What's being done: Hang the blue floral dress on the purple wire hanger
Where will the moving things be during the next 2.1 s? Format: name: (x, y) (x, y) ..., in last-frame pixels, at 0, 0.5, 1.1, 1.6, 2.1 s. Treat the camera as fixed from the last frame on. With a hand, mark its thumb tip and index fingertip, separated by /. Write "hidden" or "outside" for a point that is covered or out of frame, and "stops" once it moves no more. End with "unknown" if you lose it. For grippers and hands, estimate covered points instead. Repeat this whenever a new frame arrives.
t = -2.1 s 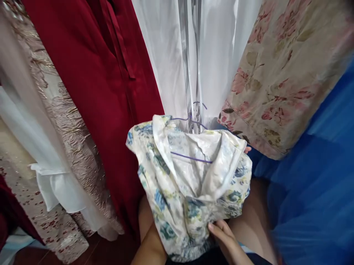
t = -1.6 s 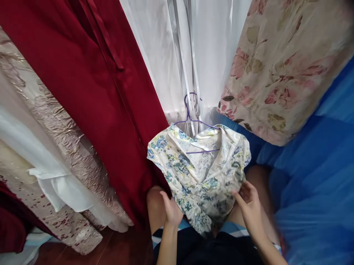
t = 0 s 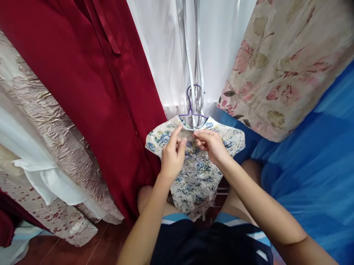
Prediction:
blue floral dress: (195, 169) (197, 164) (210, 176) (210, 202) (214, 175)
left hand: (187, 144)/(187, 135) (158, 114)/(160, 118) (177, 153)/(176, 160) (213, 170)/(215, 175) (180, 174)/(178, 180)
right hand: (195, 133)/(196, 138) (191, 144)/(197, 151) (212, 173)/(218, 181) (210, 183)/(207, 189) (228, 121)/(228, 125)

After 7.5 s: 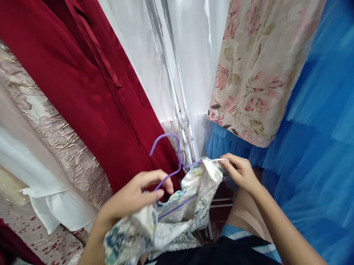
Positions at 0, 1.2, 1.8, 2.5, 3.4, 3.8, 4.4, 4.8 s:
blue floral dress: (177, 225) (194, 183) (205, 172) (201, 169) (195, 180) (195, 177) (195, 170) (194, 169)
purple wire hanger: (178, 180) (190, 134) stops
right hand: (221, 163)/(218, 164) (232, 149)/(235, 137) (213, 194)/(212, 192) (209, 198)/(209, 199) (201, 196)/(203, 202) (202, 194)/(204, 201) (200, 170)/(202, 181) (195, 133)/(192, 139)

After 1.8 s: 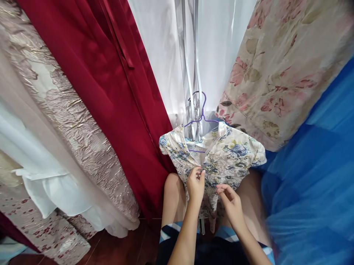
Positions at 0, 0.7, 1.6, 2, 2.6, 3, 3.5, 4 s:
blue floral dress: (211, 168) (207, 164) (201, 175) (202, 172) (203, 165) (204, 164) (204, 171) (204, 161)
left hand: (203, 171)/(202, 170) (205, 170)/(202, 170) (206, 195)/(206, 200) (204, 194)/(205, 189) (205, 194)/(206, 192) (201, 201)/(202, 202) (191, 152)/(193, 143) (162, 125)/(163, 126)
right hand: (219, 190)/(218, 189) (215, 193)/(213, 195) (208, 192)/(209, 197) (208, 189)/(210, 196) (211, 165)/(211, 176) (210, 126)/(207, 132) (206, 137)/(204, 142) (208, 155)/(207, 159)

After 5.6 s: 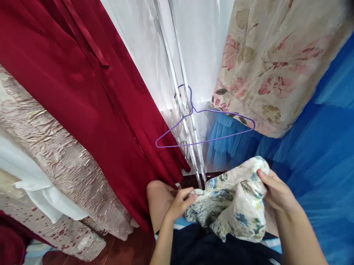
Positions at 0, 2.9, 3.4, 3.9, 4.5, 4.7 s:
blue floral dress: (232, 202) (152, 198) (189, 191) (181, 183) (186, 174) (186, 171)
purple wire hanger: (196, 124) hidden hidden (184, 129) stops
right hand: (257, 169)/(250, 171) (214, 196)/(206, 196) (215, 203)/(209, 207) (195, 194)/(197, 198) (203, 187)/(202, 188) (204, 168)/(203, 169)

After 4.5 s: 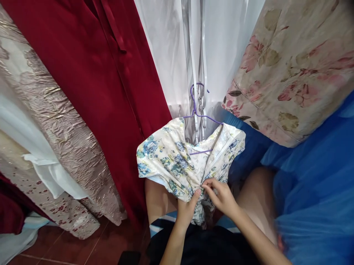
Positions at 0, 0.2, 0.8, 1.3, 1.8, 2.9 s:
blue floral dress: (188, 171) (189, 168) (188, 166) (199, 165) (199, 167) (201, 203)
left hand: (199, 188)/(193, 177) (202, 192)/(194, 178) (195, 200)/(191, 186) (156, 170)/(145, 166) (197, 126)/(200, 127) (208, 171)/(212, 168)
right hand: (204, 186)/(202, 188) (208, 168)/(206, 168) (205, 123)/(206, 122) (206, 124)/(207, 129) (198, 134)/(200, 140) (202, 192)/(199, 195)

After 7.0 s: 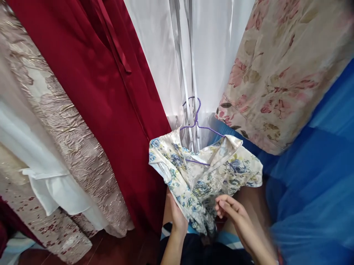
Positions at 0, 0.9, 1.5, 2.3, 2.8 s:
blue floral dress: (202, 184) (209, 174) (195, 174) (203, 173) (197, 165)
left hand: (168, 197)/(179, 183) (202, 206)/(198, 197) (205, 222)/(213, 220) (200, 137)/(201, 141) (147, 129)/(150, 134)
right hand: (219, 202)/(214, 203) (207, 203)/(208, 212) (207, 155)/(204, 159) (205, 146)/(205, 151) (205, 167)/(206, 173)

